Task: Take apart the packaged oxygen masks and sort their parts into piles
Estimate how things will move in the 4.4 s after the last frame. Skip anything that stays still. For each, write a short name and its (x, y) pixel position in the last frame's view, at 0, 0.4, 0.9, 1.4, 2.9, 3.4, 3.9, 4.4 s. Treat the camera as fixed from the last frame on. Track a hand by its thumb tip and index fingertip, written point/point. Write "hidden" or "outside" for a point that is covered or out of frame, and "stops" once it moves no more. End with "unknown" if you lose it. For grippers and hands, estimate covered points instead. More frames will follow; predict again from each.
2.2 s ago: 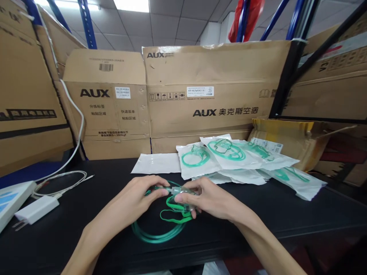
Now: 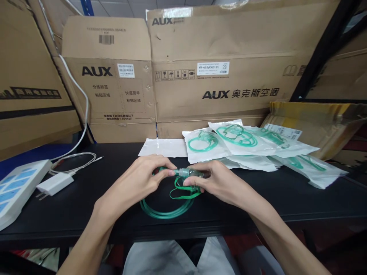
left hand: (173, 170)/(175, 173) (176, 167)/(178, 169) (175, 163)/(180, 167) (171, 162)/(178, 166) (174, 163)/(178, 166) (174, 160)/(178, 162) (172, 163)/(179, 168) (170, 164)/(172, 175)
right hand: (182, 180)/(184, 180) (184, 175)/(192, 184) (186, 171)/(196, 182) (185, 168)/(194, 181) (185, 180)/(178, 161) (182, 168)/(182, 171) (183, 167)/(189, 180) (181, 174)/(176, 162)

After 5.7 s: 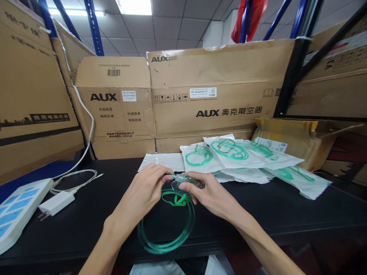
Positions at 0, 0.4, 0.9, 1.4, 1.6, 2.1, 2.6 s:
oxygen mask with green tubing: (173, 205) (173, 205) (172, 207) (172, 209) (171, 210) (172, 209) (172, 212)
left hand: (167, 175)/(173, 177) (167, 176)/(174, 179) (168, 177)/(173, 182) (171, 182)/(172, 192) (171, 181)/(171, 192) (171, 180)/(176, 184) (171, 180)/(176, 182)
right hand: (177, 184)/(181, 189) (181, 184)/(175, 178) (179, 185)/(175, 174) (184, 184)/(174, 171) (182, 187)/(174, 171) (179, 191)/(178, 180) (179, 183)/(189, 195)

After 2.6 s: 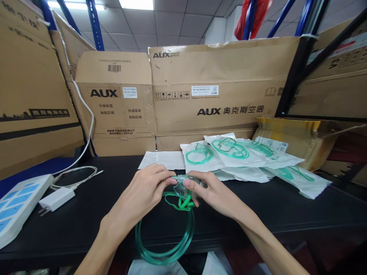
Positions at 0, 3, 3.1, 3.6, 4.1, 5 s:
oxygen mask with green tubing: (173, 209) (198, 196) (197, 176) (197, 171) (203, 172) (220, 162)
white and clear plastic pouch: (162, 160) (162, 160) (162, 160) (162, 160) (162, 160) (158, 174)
left hand: (172, 177)/(177, 180) (164, 193)/(177, 202) (170, 179)/(180, 188) (181, 178)/(183, 188) (192, 186)/(199, 182) (154, 174)/(152, 178)
right hand: (181, 180)/(190, 192) (205, 193)/(196, 207) (204, 179)/(196, 192) (182, 170)/(179, 178) (189, 168)/(189, 173) (205, 158)/(202, 161)

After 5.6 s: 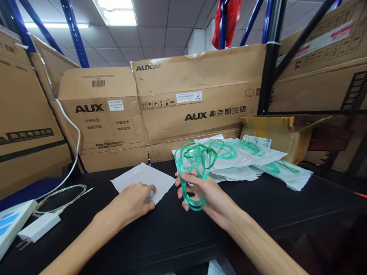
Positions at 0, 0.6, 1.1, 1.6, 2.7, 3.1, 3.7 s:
oxygen mask with green tubing: (195, 173) (180, 202) (176, 210) (178, 211) (158, 191) (152, 196) (152, 196)
white and clear plastic pouch: (143, 182) (134, 190) (144, 185) (153, 187) (161, 198) (156, 203) (157, 203)
left hand: (149, 201)/(155, 193) (148, 189)/(148, 189) (158, 185)/(163, 186) (170, 189)/(174, 192) (187, 198)/(192, 201) (184, 201)/(188, 205) (167, 241)/(178, 224)
right hand: (180, 173)/(177, 175) (168, 205)/(167, 208) (167, 209)/(161, 218) (170, 210)/(168, 222) (171, 208)/(172, 195) (172, 213)/(170, 206) (184, 243)/(173, 193)

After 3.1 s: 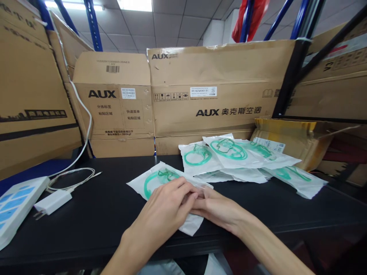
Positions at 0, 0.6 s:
left hand: (195, 194)/(198, 199) (174, 231)/(185, 216)
right hand: (183, 204)/(180, 198) (194, 234)/(183, 185)

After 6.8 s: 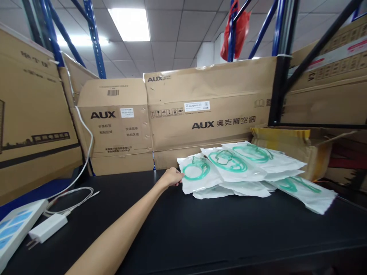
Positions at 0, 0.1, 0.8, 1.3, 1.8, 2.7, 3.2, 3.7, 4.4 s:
white and clear plastic pouch: (198, 172) (199, 172) (158, 219) (156, 222) (155, 218) (175, 223) (173, 225) (142, 202) (144, 190)
oxygen mask with green tubing: (196, 168) (197, 168) (153, 207) (151, 208) (150, 204) (169, 214) (168, 215) (188, 221) (205, 227)
left hand: (187, 175)/(184, 174) (186, 174)/(183, 173) (134, 214)/(125, 231) (137, 190)/(144, 183) (138, 192)/(143, 184) (141, 198)/(150, 195) (146, 188)/(144, 195) (121, 183)/(120, 181) (147, 190)/(150, 182)

